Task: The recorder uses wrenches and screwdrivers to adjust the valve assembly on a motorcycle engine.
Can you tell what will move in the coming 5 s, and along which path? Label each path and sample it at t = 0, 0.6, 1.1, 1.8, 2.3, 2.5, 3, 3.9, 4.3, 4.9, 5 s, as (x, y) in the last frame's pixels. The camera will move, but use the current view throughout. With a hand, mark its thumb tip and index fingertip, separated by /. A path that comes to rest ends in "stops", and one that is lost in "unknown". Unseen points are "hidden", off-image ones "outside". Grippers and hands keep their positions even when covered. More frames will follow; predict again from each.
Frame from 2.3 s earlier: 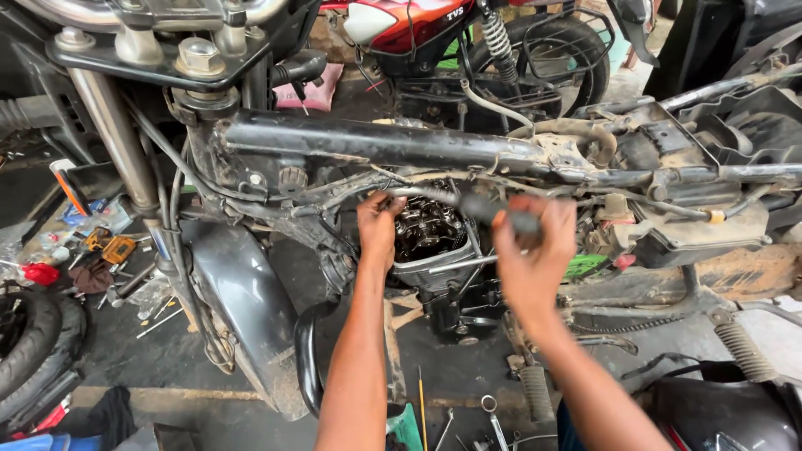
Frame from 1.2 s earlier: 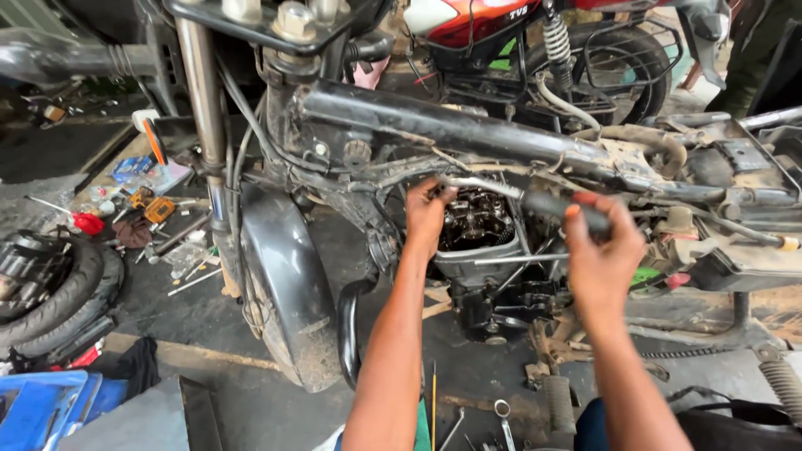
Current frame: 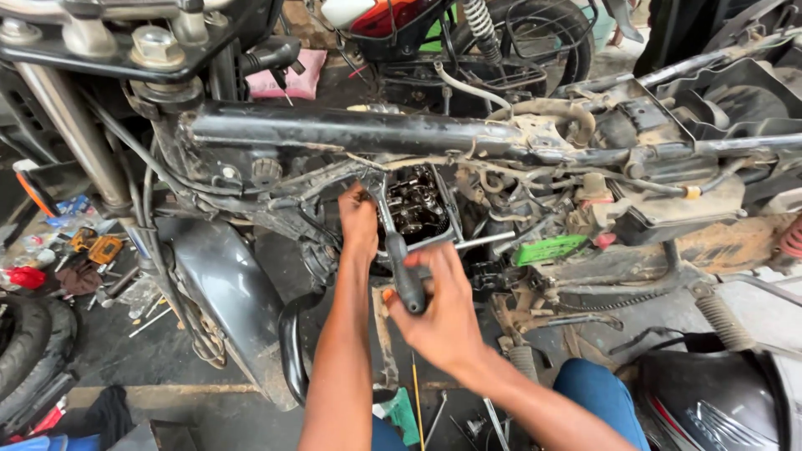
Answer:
ratchet wrench with black grip: (393, 241) (374, 241) (443, 182) (435, 197) (419, 219) (414, 222) (391, 234) (429, 207) (406, 229) (393, 237) (389, 239)
right hand: (394, 288)/(411, 257) (364, 247)/(361, 260) (453, 175)/(439, 193) (429, 192)/(410, 201) (414, 213)/(399, 219) (407, 215)/(393, 221) (383, 227)/(376, 234) (421, 201)/(406, 220) (397, 221)/(385, 228) (385, 226)/(380, 231) (381, 226)/(377, 233)

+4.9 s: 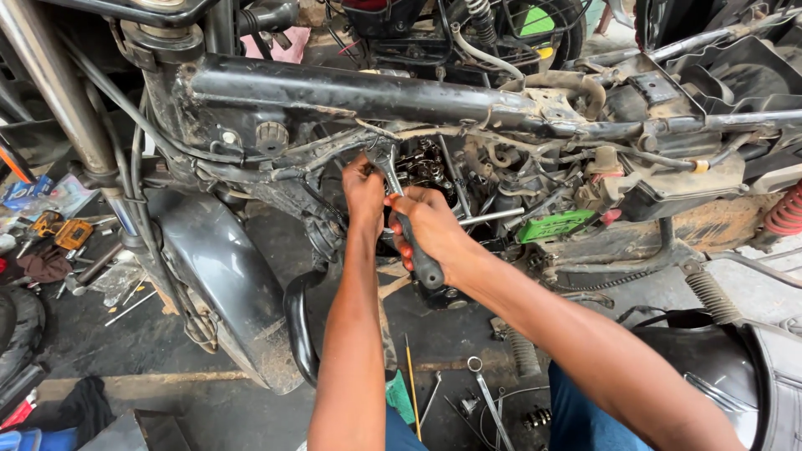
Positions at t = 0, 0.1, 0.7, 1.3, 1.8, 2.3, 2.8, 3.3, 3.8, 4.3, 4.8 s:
ratchet wrench with black grip: (402, 215) (397, 217) (432, 176) (464, 152) (423, 195) (461, 154) (443, 182) (433, 196) (447, 174) (487, 164) (497, 142)
left hand: (381, 170)/(390, 158) (384, 167)/(392, 158) (382, 159)/(382, 157) (393, 156)/(391, 152) (388, 166)/(390, 155) (393, 159)/(392, 153) (392, 162)/(395, 152) (392, 165)/(397, 156) (393, 158)/(394, 155) (416, 158)/(415, 151) (425, 168)/(421, 153)
right hand: (394, 203)/(388, 208) (391, 202)/(386, 210) (423, 173)/(413, 178) (467, 150)/(457, 150) (415, 197)/(412, 192) (457, 148)/(459, 166) (440, 164)/(432, 202) (424, 188)/(429, 209) (441, 178)/(437, 182) (494, 178)/(485, 153) (517, 153)/(497, 129)

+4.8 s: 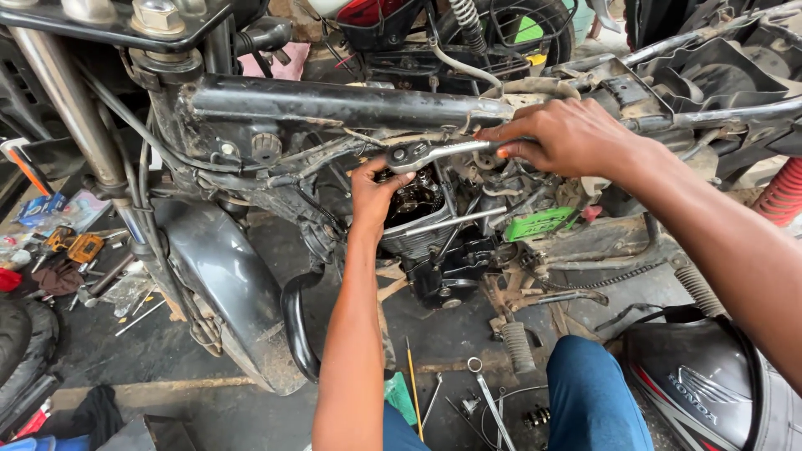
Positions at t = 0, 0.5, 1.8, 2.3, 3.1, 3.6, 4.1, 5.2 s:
ratchet wrench with black grip: (482, 145) (452, 206) (426, 224) (474, 183) (456, 195) (476, 153) (473, 179) (479, 167)
left hand: (413, 174)/(408, 159) (407, 178)/(403, 155) (402, 176)/(402, 161) (410, 171)/(404, 159) (404, 181)/(400, 167) (403, 169)/(393, 151) (397, 163)/(383, 149) (401, 177)/(391, 156)
right hand: (502, 156)/(482, 133) (458, 232)/(438, 193) (412, 255)/(414, 240) (472, 195)/(463, 205) (452, 208)/(441, 213) (476, 157)/(478, 160) (476, 186)/(461, 191) (479, 170)/(453, 156)

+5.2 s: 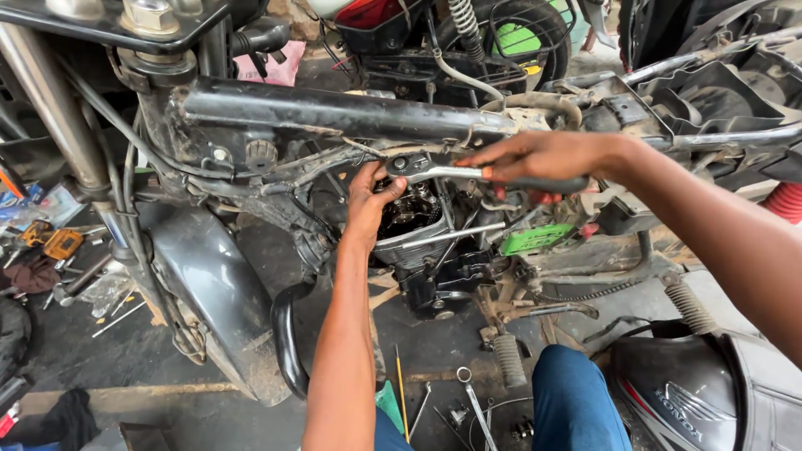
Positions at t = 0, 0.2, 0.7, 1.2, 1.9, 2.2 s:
ratchet wrench with black grip: (486, 173) (484, 168) (480, 195) (471, 209) (421, 212) (442, 315)
left hand: (406, 179)/(396, 158) (406, 179)/(394, 159) (406, 178)/(393, 161) (406, 180)/(395, 163) (311, 183)/(304, 172) (290, 358)/(274, 328)
right hand: (486, 176)/(460, 160) (493, 171)/(462, 160) (486, 201)/(456, 179) (471, 217)/(452, 191) (411, 233)/(428, 243) (446, 354)/(448, 346)

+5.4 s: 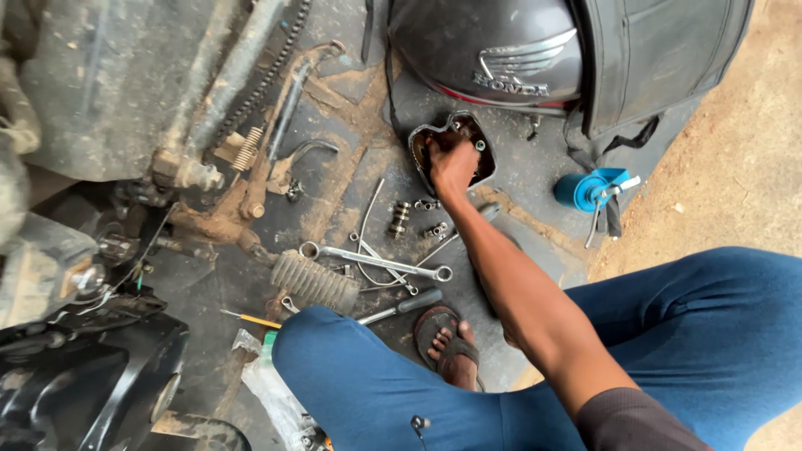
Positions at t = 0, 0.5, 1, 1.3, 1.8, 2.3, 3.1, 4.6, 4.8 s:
right hand: (431, 141)/(443, 138) (427, 152)/(432, 145) (302, 183)/(301, 183) unknown

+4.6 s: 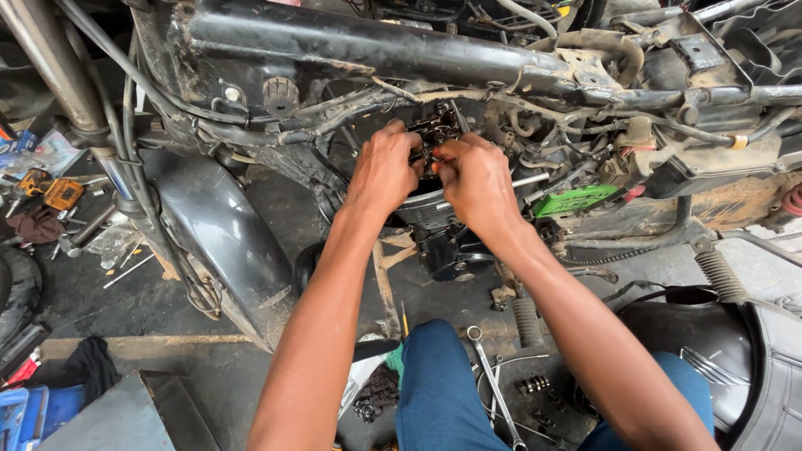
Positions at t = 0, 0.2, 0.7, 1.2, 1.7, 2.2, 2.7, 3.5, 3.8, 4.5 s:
steel T-handle socket wrench: (521, 182) (521, 182) (521, 182) (510, 181) (503, 184) (494, 194) (492, 203) stops
small metal bolt: (427, 157) (427, 154) (428, 151) hidden hidden hidden hidden hidden hidden (519, 377)
left hand: (420, 167)/(419, 148) (420, 164)/(421, 145) (420, 162)/(425, 144) (421, 158)/(424, 140) (418, 161)/(423, 143) (412, 172)/(415, 156) (412, 175)/(418, 160) (392, 177)/(421, 157) (395, 180)/(427, 163) (395, 191)/(426, 175)
right hand: (447, 165)/(438, 151) (441, 168)/(439, 152) (436, 165)/(439, 152) (433, 171)/(437, 162) (428, 164)/(441, 166) (423, 179)/(433, 174) (425, 183)/(436, 179) (547, 240)/(545, 242) (561, 316)/(557, 314) (509, 380)/(506, 374)

